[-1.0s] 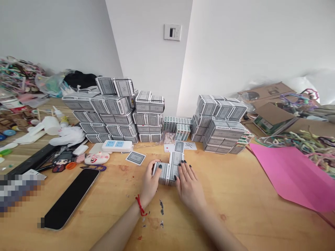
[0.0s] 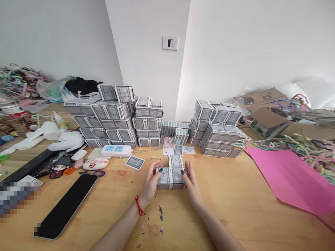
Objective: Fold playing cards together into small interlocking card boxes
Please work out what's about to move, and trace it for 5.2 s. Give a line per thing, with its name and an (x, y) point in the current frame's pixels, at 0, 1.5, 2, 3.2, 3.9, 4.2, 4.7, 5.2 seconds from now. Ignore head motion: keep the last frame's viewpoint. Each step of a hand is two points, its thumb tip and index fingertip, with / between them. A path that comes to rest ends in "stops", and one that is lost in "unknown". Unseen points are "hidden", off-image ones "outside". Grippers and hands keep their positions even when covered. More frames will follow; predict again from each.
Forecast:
L-shaped box of folded playing cards: (171, 175) (167, 175) (169, 182) (168, 179) (169, 179) (168, 182) (168, 182) (171, 181)
left hand: (160, 172)/(161, 162) (149, 164)/(149, 157) (160, 172)/(156, 159) (156, 168)/(156, 159) (157, 168)/(162, 164) (165, 173)/(163, 165) (164, 174)/(164, 163) (154, 172)/(162, 162)
right hand: (184, 174)/(190, 161) (192, 171)/(189, 170) (182, 177)/(178, 171) (182, 177)/(178, 172) (185, 171)/(184, 160) (180, 173)/(179, 164) (177, 178)/(178, 164) (185, 171)/(179, 171)

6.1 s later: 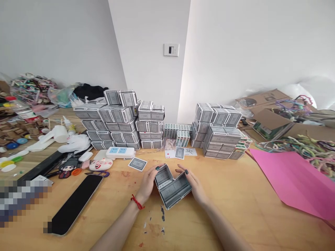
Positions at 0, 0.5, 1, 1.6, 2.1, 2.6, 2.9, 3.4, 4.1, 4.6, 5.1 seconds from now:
L-shaped box of folded playing cards: (172, 188) (173, 190) (172, 191) (172, 195) (174, 196) (174, 196) (175, 198) stops
king playing card with patterned back: (138, 164) (138, 164) (138, 164) (138, 164) (138, 164) (138, 164) (138, 164) (138, 164) (150, 165) (168, 166) (167, 166)
playing card with red and yellow printed face: (180, 152) (180, 152) (180, 152) (180, 152) (180, 152) (180, 152) (180, 152) (180, 152) (180, 152) (181, 153) (180, 161)
left hand: (158, 170)/(164, 165) (158, 172)/(163, 167) (158, 170)/(163, 168) (164, 172)/(169, 173) (163, 176)/(169, 176) (164, 175)/(169, 172) (165, 176)/(171, 172) (166, 177)/(172, 173) (156, 174)/(155, 165) (169, 171)/(170, 159) (171, 169)/(170, 157)
right hand: (187, 173)/(179, 169) (187, 173)/(179, 174) (185, 174)/(178, 172) (185, 173)/(179, 178) (186, 175)/(179, 178) (181, 181)/(180, 169) (179, 192)/(183, 173) (179, 189)/(181, 174) (196, 168)/(192, 170) (180, 163)/(181, 154) (181, 165)/(183, 155)

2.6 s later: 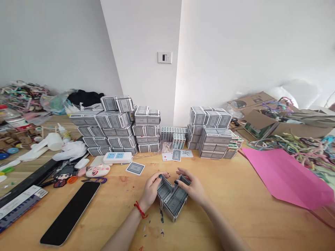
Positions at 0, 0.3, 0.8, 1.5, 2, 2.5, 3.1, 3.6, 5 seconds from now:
king playing card with patterned back: (135, 168) (135, 168) (135, 168) (148, 168) (165, 169) (165, 168) (164, 168) (162, 165) (165, 167)
playing card with red and yellow printed face: (177, 155) (177, 155) (177, 155) (177, 155) (177, 155) (177, 163) (178, 164) (183, 160) (179, 161)
left hand: (162, 177)/(167, 175) (163, 178)/(169, 174) (164, 179)/(170, 175) (154, 177)/(153, 168) (167, 174)/(168, 161) (168, 171)/(167, 160) (168, 169)/(162, 156) (165, 170)/(155, 161) (166, 170)/(161, 163)
right hand: (178, 182)/(177, 171) (177, 193)/(180, 175) (176, 191)/(178, 176) (193, 169)/(189, 172) (177, 165)/(178, 156) (178, 167)/(180, 158) (176, 170)/(180, 155) (185, 159)/(186, 159) (184, 163)/(181, 158)

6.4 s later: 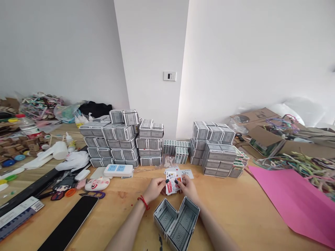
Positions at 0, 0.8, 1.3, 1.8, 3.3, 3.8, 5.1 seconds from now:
king playing card with patterned back: (171, 185) (173, 177) stops
left hand: (168, 182)/(169, 188) (172, 182)/(171, 178) (171, 180)/(170, 185) (170, 179)/(169, 192) (170, 180)/(170, 185) (166, 177)/(168, 175) (171, 180)/(173, 179)

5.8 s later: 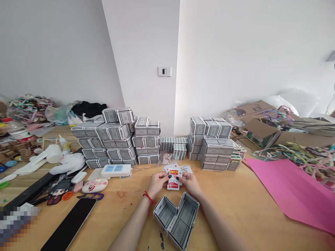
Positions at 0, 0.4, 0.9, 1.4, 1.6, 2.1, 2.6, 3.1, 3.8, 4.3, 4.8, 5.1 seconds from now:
left hand: (172, 176)/(171, 177) (172, 177)/(172, 178) (171, 177)/(168, 180) (169, 174)/(171, 175) (168, 174)/(170, 176) (167, 174)/(165, 180) (169, 174)/(169, 180) (169, 176)/(167, 182) (171, 177)/(168, 186) (171, 177)/(168, 184) (168, 175)/(167, 180) (167, 175)/(167, 179)

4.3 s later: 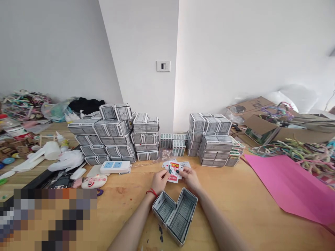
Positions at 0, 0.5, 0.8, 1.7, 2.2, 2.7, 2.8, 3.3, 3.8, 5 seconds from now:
left hand: (170, 173)/(167, 180) (167, 171)/(166, 176) (166, 171)/(166, 175) (168, 174)/(168, 176) (165, 172)/(166, 174) (166, 172)/(167, 175) (165, 172)/(166, 174) (164, 171)/(166, 172) (165, 169)/(165, 174) (166, 172)/(166, 176)
right hand: (179, 172)/(179, 173) (176, 173)/(177, 175) (176, 173)/(175, 175) (174, 174)/(176, 174) (176, 175)/(176, 174) (173, 175)/(174, 175) (173, 175)/(173, 175) (174, 175)/(175, 175) (174, 174)/(178, 177) (173, 177)/(173, 179)

